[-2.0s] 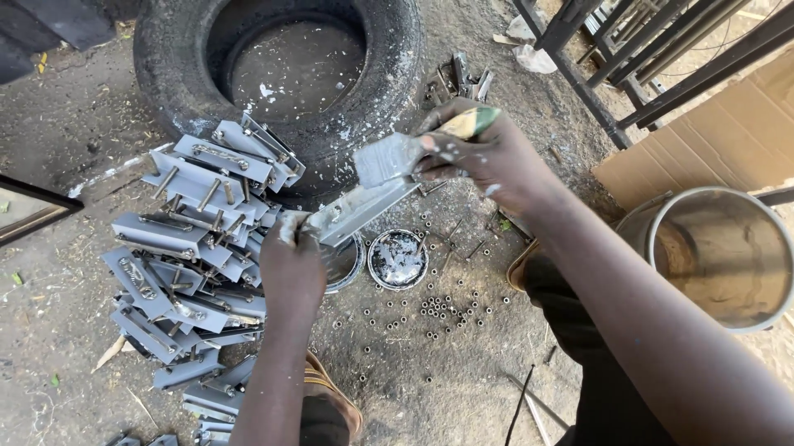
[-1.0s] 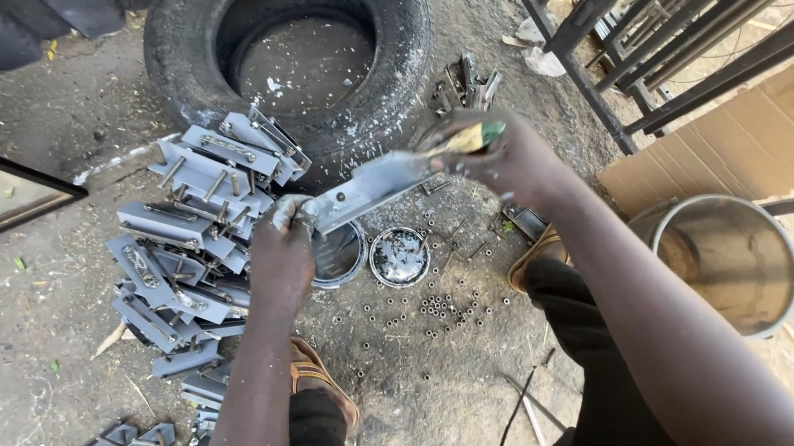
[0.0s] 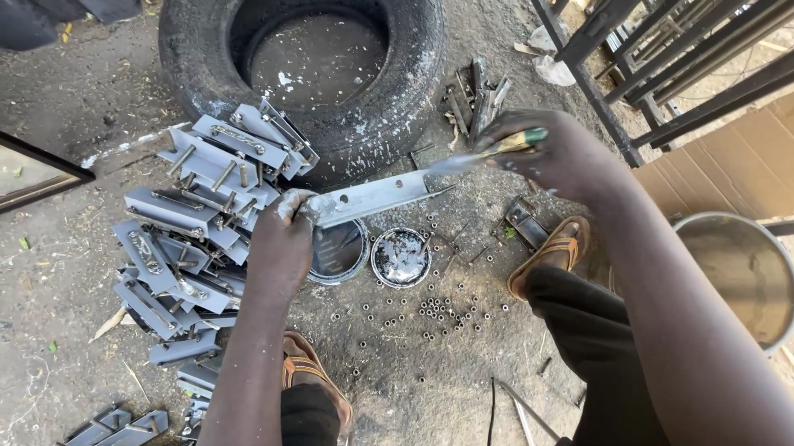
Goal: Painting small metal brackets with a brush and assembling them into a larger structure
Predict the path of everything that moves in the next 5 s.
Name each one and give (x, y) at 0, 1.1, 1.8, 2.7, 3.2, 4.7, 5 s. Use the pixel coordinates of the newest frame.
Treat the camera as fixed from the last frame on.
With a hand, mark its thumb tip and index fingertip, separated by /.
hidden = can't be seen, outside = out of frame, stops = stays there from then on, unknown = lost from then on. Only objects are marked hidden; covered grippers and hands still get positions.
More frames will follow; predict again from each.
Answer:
paintbrush with green-tipped wooden handle: (484, 152) (460, 185) (431, 164) (480, 133) (461, 140) (467, 147) (442, 162)
grey metal angle bracket with holes: (368, 198) (384, 209) (397, 206) (362, 195) (364, 188) (369, 190) (375, 185)
left hand: (308, 223)/(323, 212) (336, 228)/(346, 215) (345, 216)/(357, 206) (299, 202)/(307, 190) (305, 203)/(312, 191) (319, 215)/(322, 200) (328, 206)/(327, 194)
right hand: (502, 171)/(486, 154) (473, 194)/(445, 171) (459, 176)/(451, 153) (490, 143)/(484, 125) (472, 145)/(471, 127) (475, 134)/(471, 138) (443, 148)/(439, 152)

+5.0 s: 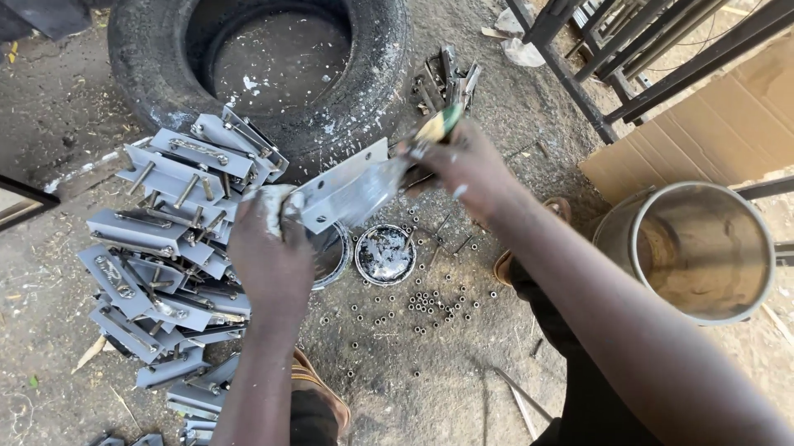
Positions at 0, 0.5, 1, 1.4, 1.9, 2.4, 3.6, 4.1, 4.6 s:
paintbrush with green-tipped wooden handle: (407, 159) (444, 128) (361, 226) (365, 226) (394, 193) (408, 159) (470, 199) (445, 245) (454, 156)
grey metal angle bracket with holes: (341, 187) (319, 193) (343, 235) (352, 236) (376, 243) (334, 218) (309, 209) (328, 213) (343, 210)
square steel U-bolt: (464, 244) (464, 244) (464, 244) (464, 244) (464, 244) (464, 244) (464, 244) (443, 248) (417, 148)
left hand: (295, 213)/(293, 202) (256, 227)/(273, 223) (330, 238)/(344, 252) (324, 230)/(344, 236) (332, 230)/(337, 220) (278, 207)/(288, 195) (260, 197)/(261, 190) (287, 197)/(283, 187) (290, 200)/(294, 191)
right hand: (405, 144)/(403, 148) (446, 152)/(437, 138) (372, 233)/(350, 222) (372, 218)/(351, 215) (384, 194)/(378, 200) (417, 110)/(413, 136) (464, 207)/(474, 205) (443, 254)/(448, 250) (426, 153)/(428, 142)

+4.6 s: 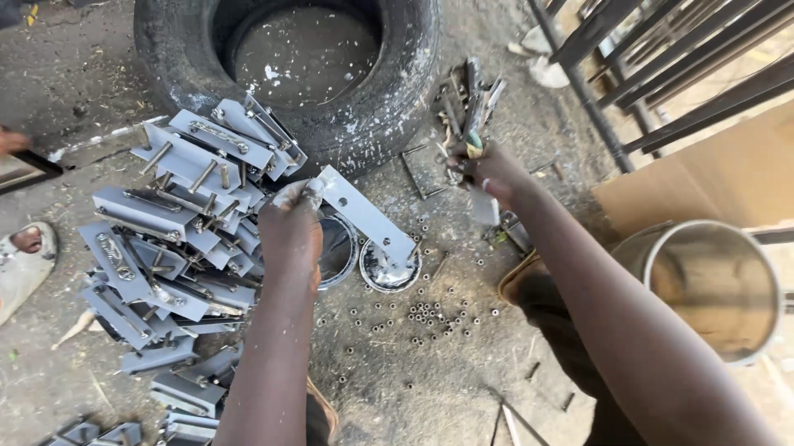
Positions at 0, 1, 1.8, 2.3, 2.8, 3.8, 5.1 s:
paintbrush with green-tipped wooden handle: (478, 171) (437, 231) (431, 234) (422, 241) (440, 222) (432, 246) (432, 245)
grey metal angle bracket with holes: (365, 216) (356, 221) (357, 222) (368, 225) (368, 230) (361, 247) (367, 233)
square steel U-bolt: (454, 161) (361, 266) (359, 260) (360, 267) (391, 244) (435, 269) (444, 287)
square steel U-bolt: (442, 259) (442, 259) (442, 259) (442, 259) (442, 259) (442, 259) (424, 250)
left hand: (313, 200)/(316, 190) (315, 199)/(325, 186) (316, 199)/(327, 184) (332, 204)/(343, 191) (328, 203)/(337, 190) (337, 201)/(340, 195) (319, 217)/(329, 207)
right hand: (449, 165)/(452, 154) (405, 240)/(399, 248) (400, 242)/(383, 214) (389, 247)/(371, 207) (410, 233)/(395, 212) (441, 258)/(442, 250) (426, 254)/(434, 242)

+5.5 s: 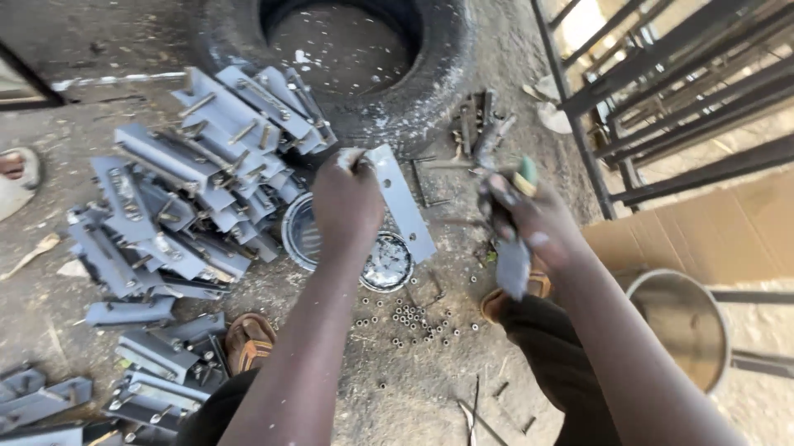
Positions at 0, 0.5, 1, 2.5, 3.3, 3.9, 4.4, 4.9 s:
paintbrush with green-tipped wooden handle: (519, 223) (481, 239) (480, 248) (472, 252) (460, 243) (395, 198) (322, 216) (342, 212)
grey metal angle bracket with holes: (401, 203) (396, 199) (404, 201) (423, 223) (386, 243) (368, 369) (335, 367) (295, 364)
square steel U-bolt: (478, 198) (437, 215) (433, 217) (428, 233) (375, 223) (356, 365) (332, 370) (303, 376)
left hand: (370, 172)/(375, 166) (369, 167)/(376, 159) (376, 173)/(382, 166) (415, 276)/(396, 221) (373, 247)/(357, 233) (365, 356)/(357, 368) unknown
right hand: (493, 177)/(485, 182) (447, 207)/(441, 216) (448, 217)/(441, 228) (425, 215)/(428, 222) (441, 198)/(428, 214) (402, 200)/(393, 203) (321, 216)/(329, 216) (334, 205)/(341, 206)

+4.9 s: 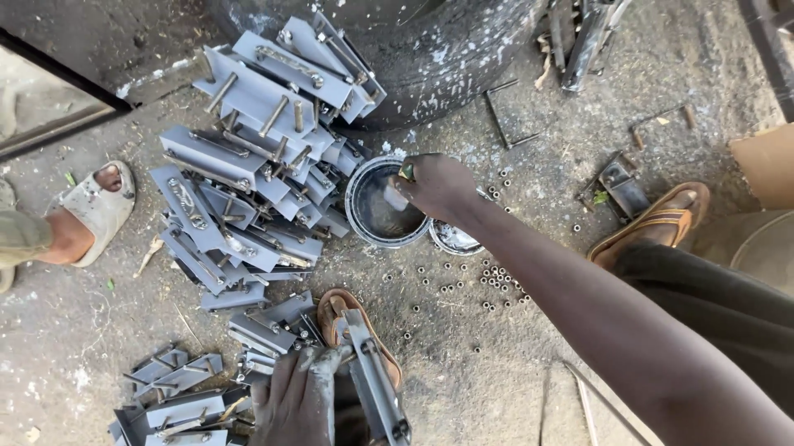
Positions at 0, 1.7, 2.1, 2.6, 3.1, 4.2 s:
paintbrush with green-tipped wooden handle: (401, 182) (504, 167) (554, 124) (565, 230) (528, 267) (526, 279)
grey metal angle bracket with holes: (371, 378) (402, 358) (440, 380) (443, 313) (471, 317) (478, 317)
square steel U-bolt: (382, 388) (400, 362) (444, 372) hidden hidden hidden
left hand: (396, 445)/(344, 347) (400, 394)/(407, 390) outside/(405, 310) (421, 370)/(440, 339) (446, 365)/(473, 340) (440, 370)/(465, 347)
right hand: (390, 176)/(398, 174) (557, 114)/(535, 125) (611, 82)/(588, 113) (575, 199)/(572, 240) (509, 239)/(528, 254) (507, 258)/(521, 277)

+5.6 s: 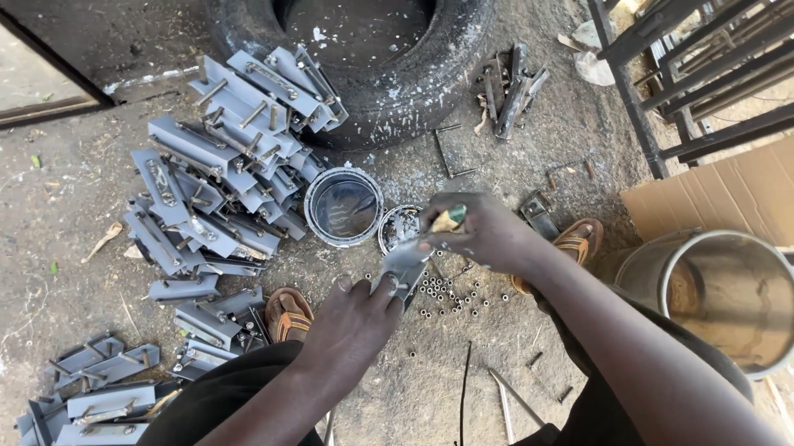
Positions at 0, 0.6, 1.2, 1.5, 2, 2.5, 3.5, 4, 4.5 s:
paintbrush with green-tipped wooden handle: (424, 240) (489, 156) (447, 195) (414, 222) (406, 227) (414, 200) (367, 235) (473, 133) (444, 155)
grey metal angle bracket with holes: (402, 273) (378, 273) (329, 237) (325, 233) (335, 235) (325, 207) (326, 194) (343, 162) (342, 186)
square steel U-bolt: (409, 282) (364, 258) (316, 231) (313, 225) (322, 226) (313, 207) (327, 198) (337, 192) (327, 206)
left hand: (359, 323)/(391, 296) (375, 309)/(341, 259) (345, 249)/(303, 248) (348, 241)/(300, 249) (352, 237)/(310, 254) (331, 207)/(325, 234) (322, 192)/(351, 218) (300, 164)/(361, 186) (328, 203)/(338, 192)
right hand: (427, 241)/(420, 234) (496, 140)/(501, 145) (458, 194)/(449, 187) (420, 226)/(415, 216) (413, 232)/(407, 224) (423, 213)/(422, 192) (379, 251)/(371, 243) (514, 126)/(505, 135) (475, 157)/(469, 144)

